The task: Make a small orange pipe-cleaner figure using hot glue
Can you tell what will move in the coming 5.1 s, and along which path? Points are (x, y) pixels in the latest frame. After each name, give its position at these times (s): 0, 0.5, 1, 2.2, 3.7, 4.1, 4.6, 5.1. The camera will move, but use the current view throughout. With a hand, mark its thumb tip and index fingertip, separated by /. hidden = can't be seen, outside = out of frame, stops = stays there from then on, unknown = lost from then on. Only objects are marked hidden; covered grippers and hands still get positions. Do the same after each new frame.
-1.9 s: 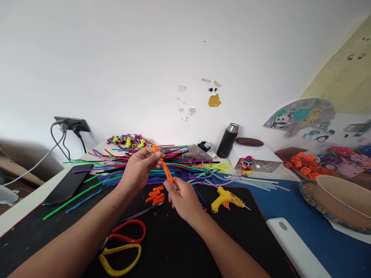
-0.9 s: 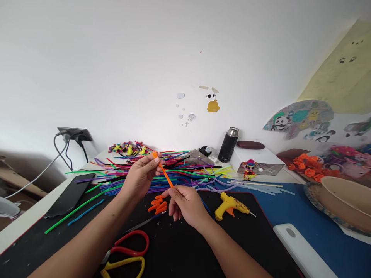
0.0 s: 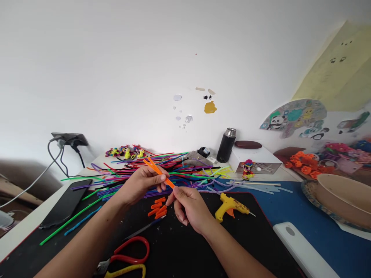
orange pipe cleaner: (160, 173) (165, 169) (162, 172) (162, 174) (179, 182) (175, 186) (176, 184) (172, 187)
left hand: (168, 177)/(168, 176) (155, 166)/(158, 161) (157, 168)/(158, 169) (161, 172)/(163, 171) (177, 176)/(177, 177) (177, 180)/(177, 180) (178, 185)/(179, 183) (179, 189)/(177, 188)
right hand: (174, 184)/(167, 206) (179, 179)/(172, 199) (180, 180)/(175, 201) (180, 181)/(178, 196) (185, 176)/(187, 184) (179, 183)/(181, 190) (178, 186)/(179, 195) (175, 188)/(178, 198)

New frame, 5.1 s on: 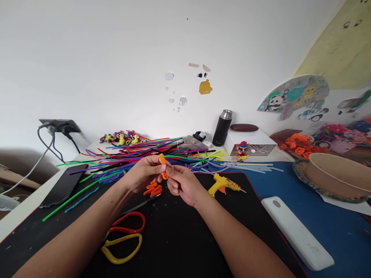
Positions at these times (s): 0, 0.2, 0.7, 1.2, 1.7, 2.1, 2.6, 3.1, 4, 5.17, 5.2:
orange pipe cleaner: (163, 166) (163, 160) (163, 158) (162, 157) (163, 156) (163, 158) (162, 158) (162, 158) (162, 164) (159, 165) (159, 165)
left hand: (169, 167)/(168, 168) (168, 159)/(164, 163) (172, 160)/(167, 165) (173, 162)/(167, 167) (173, 165)/(166, 168) (169, 162)/(165, 167) (171, 164)/(166, 168) (170, 164)/(165, 168) (164, 157)/(158, 160) (158, 155)/(154, 162) (159, 155)/(154, 162)
right hand: (165, 166)/(170, 177) (170, 160)/(170, 174) (165, 167)/(168, 179) (165, 167)/(166, 179) (164, 168)/(165, 180) (163, 168)/(164, 181) stops

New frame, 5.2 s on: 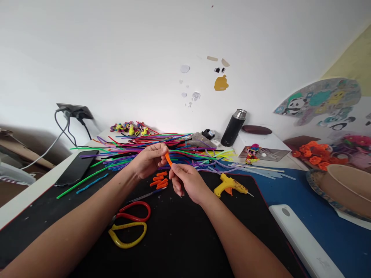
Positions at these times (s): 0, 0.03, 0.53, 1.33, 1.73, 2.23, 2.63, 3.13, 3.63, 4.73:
orange pipe cleaner: (169, 159) (169, 159) (173, 157) (171, 153) (172, 152) (170, 154) (173, 153) (173, 153) (172, 152) (175, 163)
left hand: (169, 149)/(164, 155) (170, 149)/(164, 155) (174, 152)/(172, 155) (176, 153)/(172, 156) (174, 153)/(174, 152) (172, 152)/(172, 152) (174, 150)/(171, 153) (175, 151)/(173, 153) (176, 153)/(172, 158) (182, 169)/(173, 173)
right hand: (171, 163)/(171, 178) (172, 162)/(171, 178) (175, 159)/(175, 173) (176, 158)/(175, 167) (178, 156)/(176, 168) (177, 157)/(176, 172) (177, 157)/(174, 168) (178, 157)/(177, 165) (177, 158)/(176, 166) (178, 159)/(180, 167)

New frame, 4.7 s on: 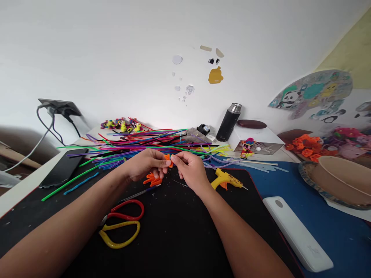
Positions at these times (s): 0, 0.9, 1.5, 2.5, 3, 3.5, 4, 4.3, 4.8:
orange pipe cleaner: (168, 159) (165, 173) (167, 164) (170, 160) (171, 158) (171, 162) stops
left hand: (175, 165)/(166, 170) (168, 172)/(162, 179) (173, 163)/(166, 171) (178, 162)/(169, 172) (174, 156)/(163, 168) (176, 161)/(169, 167) (174, 162)/(170, 171) (171, 164)/(168, 172) (174, 161)/(172, 170)
right hand: (171, 155)/(173, 163) (164, 163)/(163, 165) (168, 156)/(172, 160) (170, 155)/(173, 160) (173, 152)/(171, 152) (172, 153)/(174, 159) stops

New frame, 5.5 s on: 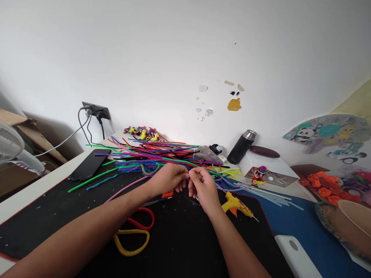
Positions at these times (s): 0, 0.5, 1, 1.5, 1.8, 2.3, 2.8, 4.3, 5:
left hand: (192, 175)/(186, 184) (187, 175)/(183, 184) (189, 174)/(185, 184) (190, 172)/(183, 183) (189, 173)/(183, 180) (185, 173)/(183, 179) (194, 175)/(182, 183) (189, 177)/(183, 178) (196, 174)/(179, 183)
right hand: (190, 170)/(190, 175) (190, 170)/(191, 180) (191, 171)/(191, 184) (193, 167)/(193, 183) (193, 167)/(193, 182) (191, 168)/(192, 182) (188, 171)/(189, 183) stops

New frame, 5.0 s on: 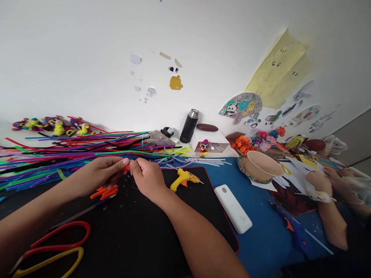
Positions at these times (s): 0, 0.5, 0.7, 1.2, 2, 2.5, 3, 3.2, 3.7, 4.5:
orange pipe cleaner: (127, 168) (128, 166) (129, 165) (129, 164) (130, 164) (128, 158) (129, 161) (130, 162) (126, 163) (121, 169)
right hand: (129, 161)/(133, 174) (130, 161)/(134, 173) (129, 161)/(132, 172) (129, 159)/(133, 172) (132, 156)/(133, 171) (139, 150)/(135, 164) (132, 156)/(134, 169) (133, 157)/(136, 170) (132, 157)/(135, 170) (130, 159)/(131, 171)

